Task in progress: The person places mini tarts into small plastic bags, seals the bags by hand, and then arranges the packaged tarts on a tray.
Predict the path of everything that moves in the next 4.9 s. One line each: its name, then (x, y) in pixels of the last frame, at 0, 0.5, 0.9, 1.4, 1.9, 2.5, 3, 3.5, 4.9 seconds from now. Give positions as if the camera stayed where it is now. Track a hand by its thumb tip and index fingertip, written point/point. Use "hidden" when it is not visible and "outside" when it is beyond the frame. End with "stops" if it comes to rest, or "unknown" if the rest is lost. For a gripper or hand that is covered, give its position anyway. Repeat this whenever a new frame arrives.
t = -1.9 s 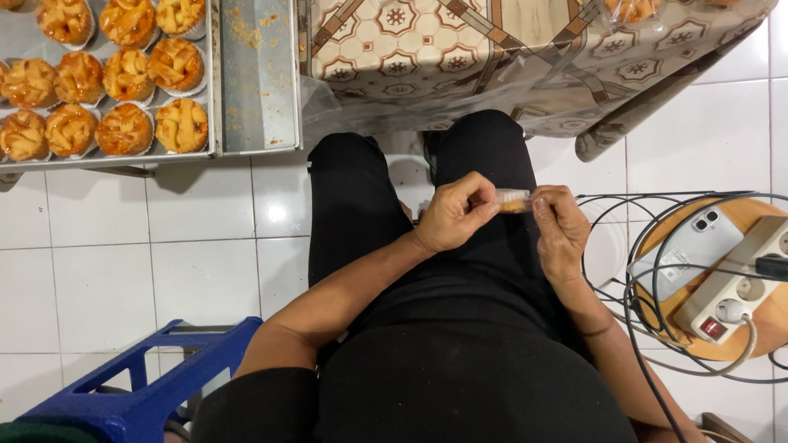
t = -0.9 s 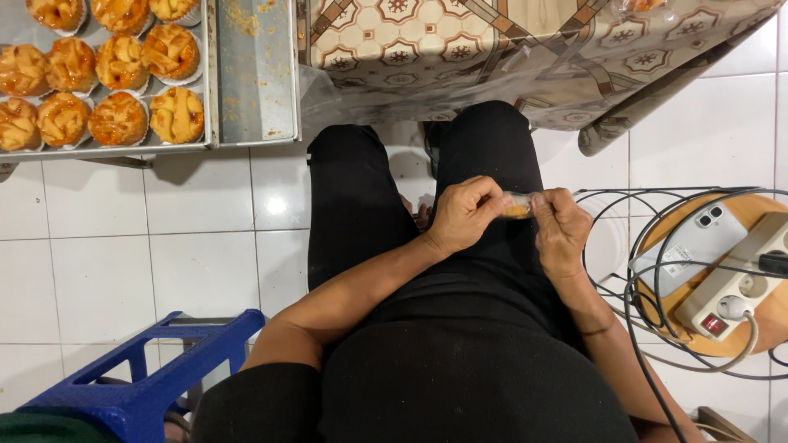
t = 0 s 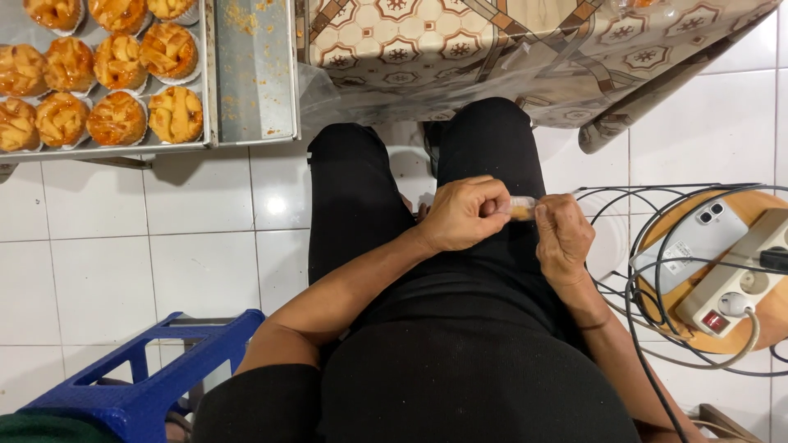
lattice mini tart in clear bag: (521, 209) (522, 207) (516, 203) (519, 203) (515, 218) (504, 216) (506, 215) (509, 219) (527, 170)
left hand: (504, 218)/(501, 213) (512, 214)/(518, 196) (509, 201)/(507, 184) (503, 199)/(506, 200) (501, 217)/(497, 224) (487, 219)/(478, 222) (485, 221)/(499, 193) (481, 221)/(500, 193) (528, 202)/(523, 137)
right hand: (544, 201)/(538, 219) (547, 197)/(542, 213) (551, 189)/(544, 208) (554, 188)/(550, 202) (546, 215)/(539, 226) (529, 222)/(528, 233) (526, 224)/(535, 232) (556, 216)/(544, 208) (614, 193)/(599, 144)

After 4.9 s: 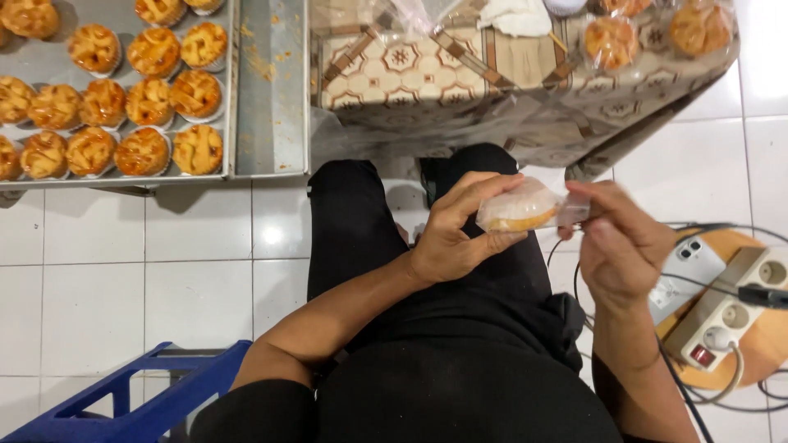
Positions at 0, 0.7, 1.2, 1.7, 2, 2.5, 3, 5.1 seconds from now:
lattice mini tart in clear bag: (518, 207) (468, 140) (391, 94) (361, 1) outside stops
stack of clear plastic bags: (425, 12) (425, 12) (425, 12) (425, 12) outside outside stops
left hand: (521, 235)/(515, 178) (479, 166)/(472, 135) (381, 82)/(386, 98) outside/(365, 14) outside (350, 126)/(340, 78) (347, 164)/(307, 105) unknown
right hand: (596, 228)/(581, 185) (534, 147)/(533, 131) (480, 152)/(478, 125) (477, 204)/(485, 180) (477, 202)/(486, 177) (473, 187)/(482, 159) (461, 171)/(462, 143) outside

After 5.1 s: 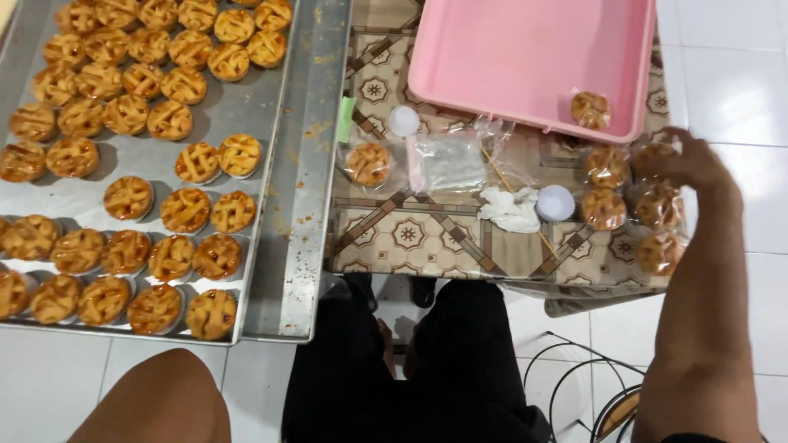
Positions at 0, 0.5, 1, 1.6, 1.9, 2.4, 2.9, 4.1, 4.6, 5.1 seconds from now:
lattice mini tart in clear bag: (653, 160) (666, 106) (634, 110) (597, 115) stops
lattice mini tart in clear bag: (659, 207) (659, 207) (655, 206) (650, 204) (678, 196) (507, 82) (511, 94) stops
lattice mini tart in clear bag: (606, 166) (606, 166) (606, 166) (606, 166) (606, 166) (606, 166) (606, 166) (607, 171) (665, 140) (551, 67)
right hand: (644, 167)/(659, 143) (653, 121)/(653, 105) (560, 98)/(583, 71) (638, 210)/(651, 170) (672, 208)/(674, 179) (493, 100)/(498, 69) (631, 238)/(665, 214) (580, 167)/(643, 157) (638, 135)/(655, 140) (582, 105)/(610, 81)

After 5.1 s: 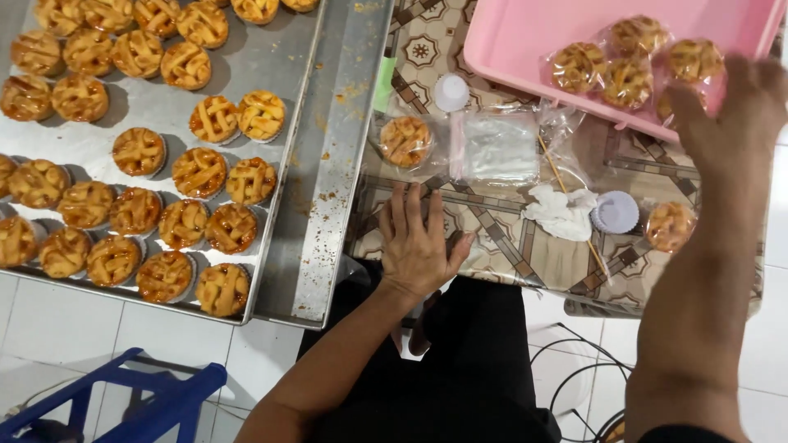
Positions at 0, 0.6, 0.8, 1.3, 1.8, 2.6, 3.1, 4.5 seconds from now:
lattice mini tart in clear bag: (671, 226) (701, 197) (655, 63) (528, 52) stops
stack of clear plastic bags: (495, 146) (495, 146) (495, 146) (495, 146) (495, 146) (523, 158) (525, 159) (491, 193)
left hand: (471, 231)/(436, 193) (469, 233)/(434, 192) (468, 232)/(434, 190) (470, 237)/(433, 193) (471, 194)/(458, 173) (497, 189)/(495, 166) (498, 191)/(495, 190) (394, 329)/(404, 298)
right hand: (673, 92)/(715, 64) (680, 185)/(690, 181) (633, 58)/(636, 63) (534, 85)/(529, 65) (547, 216)/(550, 201) (523, 193)/(525, 169) (533, 185)/(529, 166) (448, 285)/(439, 280)

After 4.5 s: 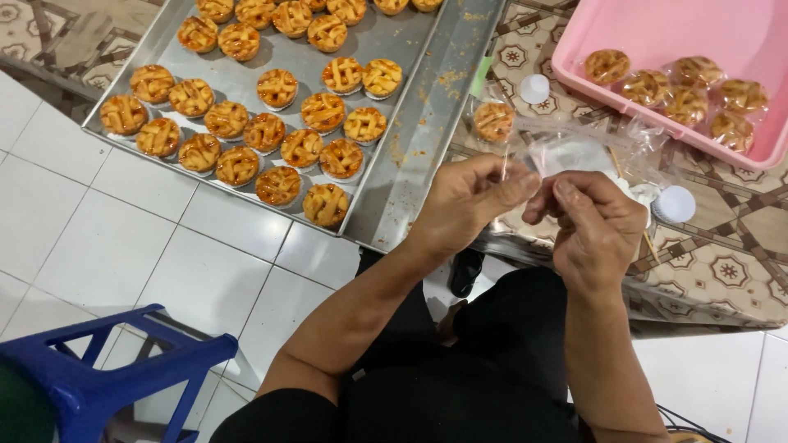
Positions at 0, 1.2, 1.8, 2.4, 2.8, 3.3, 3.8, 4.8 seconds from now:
small clear plastic bag: (523, 172) (457, 226) (418, 224) (419, 227) (385, 221) (386, 215) (384, 221) (338, 209)
left hand: (539, 179)/(537, 173) (471, 236)/(459, 226) (417, 218)/(394, 230) (422, 247)/(395, 220) (377, 198)/(381, 211) (397, 190)/(396, 216) (387, 190)/(391, 202) (348, 183)/(336, 154)
right hand: (560, 184)/(550, 183) (483, 223)/(485, 223) (442, 240)/(438, 206) (444, 192)/(444, 192) (429, 227)/(418, 227) (415, 227)/(401, 222) (411, 233)/(389, 210) (360, 255)/(346, 199)

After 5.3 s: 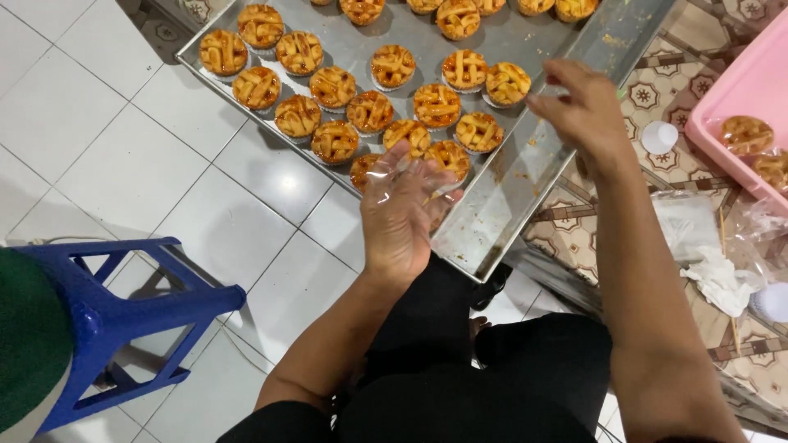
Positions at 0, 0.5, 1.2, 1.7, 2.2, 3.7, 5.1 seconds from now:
golden lattice mini tart in paper cup: (506, 84) (498, 79) (561, 217) (602, 279) (619, 308) (744, 332) (744, 332)
small clear plastic bag: (412, 191) (399, 202) (510, 245) (554, 316) (581, 335) (644, 323) (660, 341)
left hand: (420, 163)/(406, 146) (396, 169)/(394, 154) (512, 202)/(523, 194) (574, 257)/(582, 254) (626, 288)/(624, 286) (677, 273)/(665, 273) (666, 287)/(672, 305)
right hand: (529, 99)/(539, 68) (479, 108)/(493, 57) (527, 246)/(553, 170) (598, 308)/(643, 231) (629, 326)/(616, 292) (676, 347)/(668, 332) (686, 365)/(667, 346)

